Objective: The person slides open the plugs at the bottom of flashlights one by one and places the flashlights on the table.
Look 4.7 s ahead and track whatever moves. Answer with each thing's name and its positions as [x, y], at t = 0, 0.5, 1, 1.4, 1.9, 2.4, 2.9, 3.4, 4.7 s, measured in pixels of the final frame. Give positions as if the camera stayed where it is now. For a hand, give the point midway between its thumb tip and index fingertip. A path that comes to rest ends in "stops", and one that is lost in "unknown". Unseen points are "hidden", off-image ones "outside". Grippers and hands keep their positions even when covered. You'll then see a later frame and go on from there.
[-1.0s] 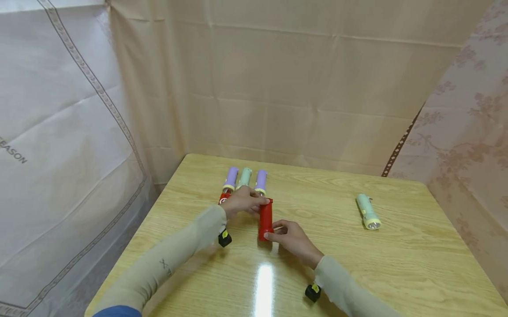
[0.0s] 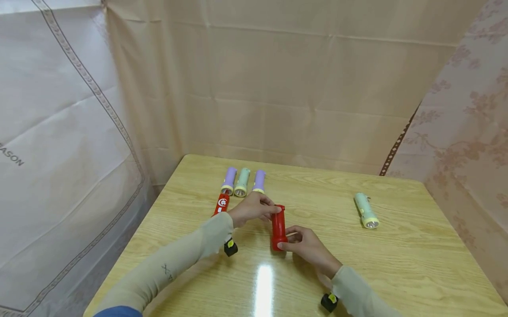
plain red flashlight: [279, 228] [280, 229] [283, 230] [284, 232] stops
left hand: [279, 210] [281, 211] [284, 213] [288, 219] [289, 227] [289, 228] [288, 222] stops

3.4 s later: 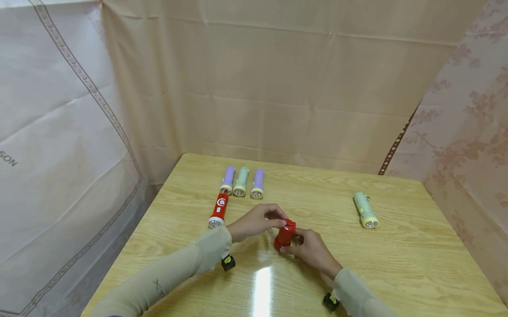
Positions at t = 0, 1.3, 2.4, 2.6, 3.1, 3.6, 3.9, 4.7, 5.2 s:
left hand: [288, 222] [288, 223] [290, 224] [290, 224] [289, 229] [289, 229] [287, 223] [281, 215] [281, 214]

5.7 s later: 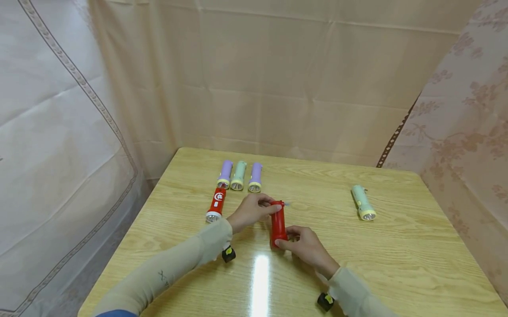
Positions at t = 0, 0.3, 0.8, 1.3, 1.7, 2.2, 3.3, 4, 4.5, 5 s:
plain red flashlight: [278, 224] [280, 221] [286, 219] [293, 216] [298, 214] [303, 213] [313, 211] [321, 211] [326, 210] [330, 207]
left hand: [279, 205] [281, 203] [288, 199] [295, 197] [300, 196] [306, 195] [315, 195] [324, 196] [327, 194] [329, 192]
right hand: [278, 237] [279, 235] [286, 231] [292, 228] [298, 227] [303, 224] [313, 223] [322, 223] [327, 220] [333, 217]

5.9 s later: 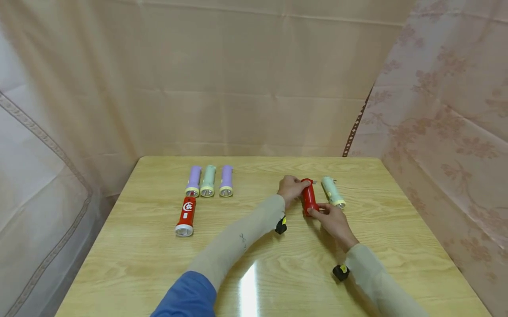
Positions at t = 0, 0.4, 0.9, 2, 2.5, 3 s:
right hand: [312, 207] [313, 207] [315, 204] [319, 203] stops

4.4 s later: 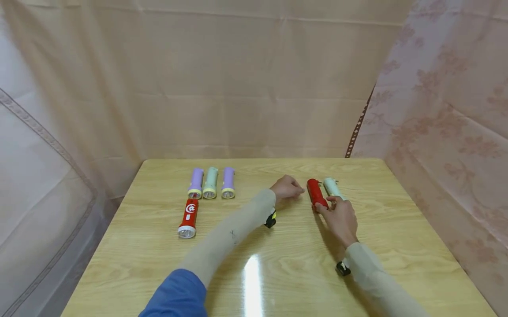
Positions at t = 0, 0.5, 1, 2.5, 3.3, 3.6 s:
left hand: [304, 192] [292, 196] [283, 206] [258, 217] [229, 203] [219, 202]
right hand: [323, 201] [317, 200] [302, 208] [273, 233] [256, 233] [249, 234]

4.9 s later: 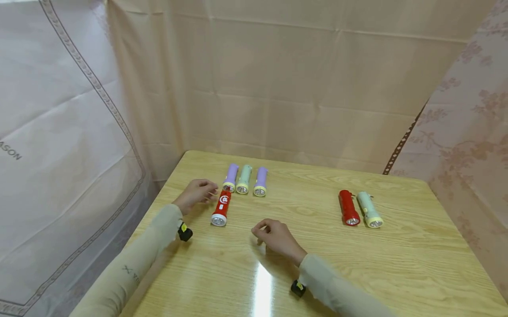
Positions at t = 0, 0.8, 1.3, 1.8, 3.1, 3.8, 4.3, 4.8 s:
left hand: [217, 187] [216, 188] [219, 191] [222, 194] stops
right hand: [254, 230] [236, 224] [227, 224] [221, 224] [221, 220] [221, 221] [222, 220] [226, 222]

